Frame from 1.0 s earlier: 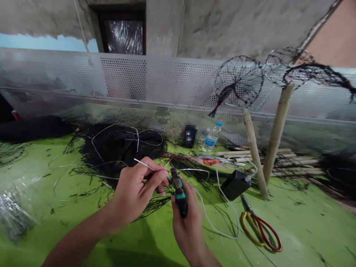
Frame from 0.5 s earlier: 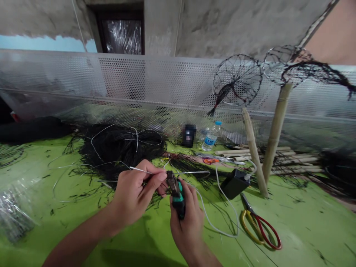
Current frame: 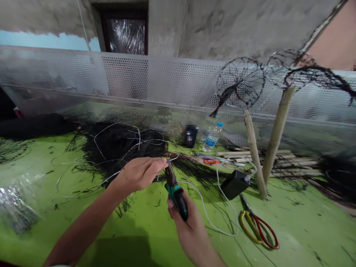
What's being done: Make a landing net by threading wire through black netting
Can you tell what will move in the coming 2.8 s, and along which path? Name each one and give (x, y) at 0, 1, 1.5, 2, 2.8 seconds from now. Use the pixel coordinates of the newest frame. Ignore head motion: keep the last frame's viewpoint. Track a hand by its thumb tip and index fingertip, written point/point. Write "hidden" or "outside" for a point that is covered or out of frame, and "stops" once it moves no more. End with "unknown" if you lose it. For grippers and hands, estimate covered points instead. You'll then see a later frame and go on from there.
green and black pliers: (174, 190) (183, 199) (184, 198) (174, 173) (167, 244)
wire hoop with black netting: (159, 157) (156, 154) (154, 152) (149, 143) (134, 150)
left hand: (163, 167)/(166, 165) (173, 180)/(174, 179) (169, 174)/(170, 177) (158, 154)/(160, 155) (129, 149)/(136, 165)
right hand: (170, 200)/(167, 189) (174, 204)/(174, 186) (174, 202)/(177, 187) (170, 181)/(170, 183) (180, 249)/(170, 251)

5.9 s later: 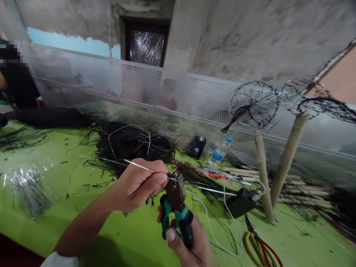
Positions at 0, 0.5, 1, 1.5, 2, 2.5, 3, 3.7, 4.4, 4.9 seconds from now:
left hand: (165, 177)/(160, 191) (167, 180)/(162, 193) (172, 177)/(166, 191) (171, 174)/(161, 189) (168, 174)/(159, 189) (171, 171)/(160, 187) (173, 172)/(160, 186) (172, 177)/(158, 192) stops
right hand: (168, 230)/(165, 210) (168, 222)/(165, 211) (169, 222)/(160, 216) (169, 216)/(165, 199) (167, 221)/(166, 200) (166, 218)/(168, 197) (167, 212)/(166, 196) (166, 217)/(163, 203) (165, 216)/(163, 200) (167, 212)/(162, 202)

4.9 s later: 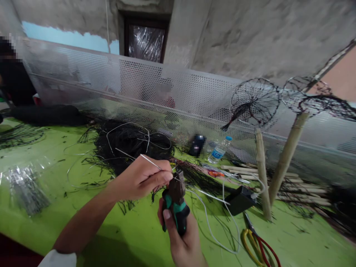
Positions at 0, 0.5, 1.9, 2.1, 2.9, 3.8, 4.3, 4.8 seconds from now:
green and black pliers: (176, 202) (178, 197) (180, 197) (180, 196) (182, 188) (185, 203) (185, 202) (182, 195)
wire hoop with black netting: (171, 176) (170, 168) (168, 170) (166, 168) (163, 161) (174, 184) (175, 187) (174, 182)
left hand: (172, 174)/(160, 187) (172, 165)/(162, 186) (174, 170)/(169, 183) (173, 170)/(172, 176) (163, 160)/(158, 177) (175, 180)/(161, 206) (176, 183)/(161, 211) (175, 182)/(162, 205)
right hand: (165, 211)/(161, 200) (168, 206)/(171, 186) (173, 201)/(185, 178) (172, 203)/(180, 179) (172, 197)/(175, 174) (173, 201)/(178, 180) (175, 198)/(183, 178) (171, 192)/(180, 173)

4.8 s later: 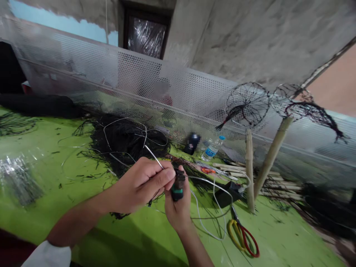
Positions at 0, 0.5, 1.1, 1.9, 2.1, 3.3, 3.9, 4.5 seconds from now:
green and black pliers: (178, 187) (173, 178) (181, 185) (177, 164) (179, 167) (175, 173) (174, 174) (172, 172)
wire hoop with black netting: (172, 174) (157, 149) (150, 143) (147, 136) (149, 147) (167, 161) (167, 158) (156, 150)
left hand: (174, 172)/(162, 193) (165, 154)/(163, 161) (166, 153)/(163, 155) (162, 142)/(159, 146) (158, 143)/(157, 150) (172, 159)/(164, 177) (170, 157)/(164, 170) (163, 153)/(157, 159)
right hand: (167, 185)/(176, 166) (165, 186)/(170, 167) (174, 195)/(173, 171) (175, 175)/(171, 167) (174, 178)/(170, 163) (164, 172)/(164, 158) (164, 173)/(166, 171) (163, 177)/(164, 178)

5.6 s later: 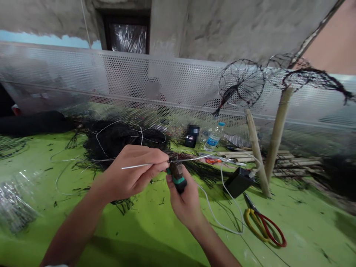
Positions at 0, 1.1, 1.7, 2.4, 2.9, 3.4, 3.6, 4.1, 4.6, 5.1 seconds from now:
green and black pliers: (177, 177) (163, 214) (163, 214) (163, 214) (163, 214) (166, 209) (166, 210) (188, 175) (181, 183) (182, 183)
wire hoop with black netting: (165, 162) (161, 148) (157, 143) (157, 151) (156, 148) (149, 142) (144, 143) (139, 146) (153, 136) (153, 141)
left hand: (165, 163)/(166, 167) (158, 160)/(163, 163) (160, 157)/(163, 161) (170, 162)/(168, 164) (166, 155)/(163, 162) (149, 141)/(149, 155) (147, 142)/(143, 160) (152, 146)/(152, 149) (164, 150)/(164, 151) (165, 148)/(165, 148)
right hand: (167, 175)/(166, 161) (181, 155)/(170, 162) (171, 154)/(170, 153) (174, 159)/(177, 159) (171, 152)/(171, 149) (184, 220)/(174, 196) (183, 214)/(176, 200) (177, 202)/(170, 182) (171, 201)/(168, 185) (173, 198)/(174, 186)

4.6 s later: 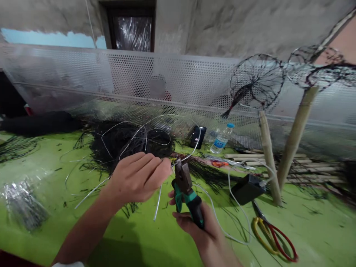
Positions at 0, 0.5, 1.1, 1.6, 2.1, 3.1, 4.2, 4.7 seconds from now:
green and black pliers: (186, 194) (188, 193) (186, 186) (176, 176) (172, 182) (185, 196) (183, 191) (180, 189)
wire hoop with black netting: (157, 148) (157, 149) (152, 146) (150, 142) (153, 157) (175, 182) (166, 173) (159, 162)
left hand: (168, 164)/(169, 164) (170, 162)/(170, 161) (170, 156)/(167, 156) (160, 148)/(159, 152) (149, 158)/(151, 176) (176, 185)/(174, 205) (172, 177)/(169, 185) (168, 172)/(166, 177)
right hand: (176, 213)/(172, 194) (178, 210)/(179, 194) (180, 204)/(183, 205) (170, 184)/(172, 185) (161, 186)/(160, 167) (170, 193)/(171, 176) (172, 191)/(172, 180) (170, 192)/(167, 180)

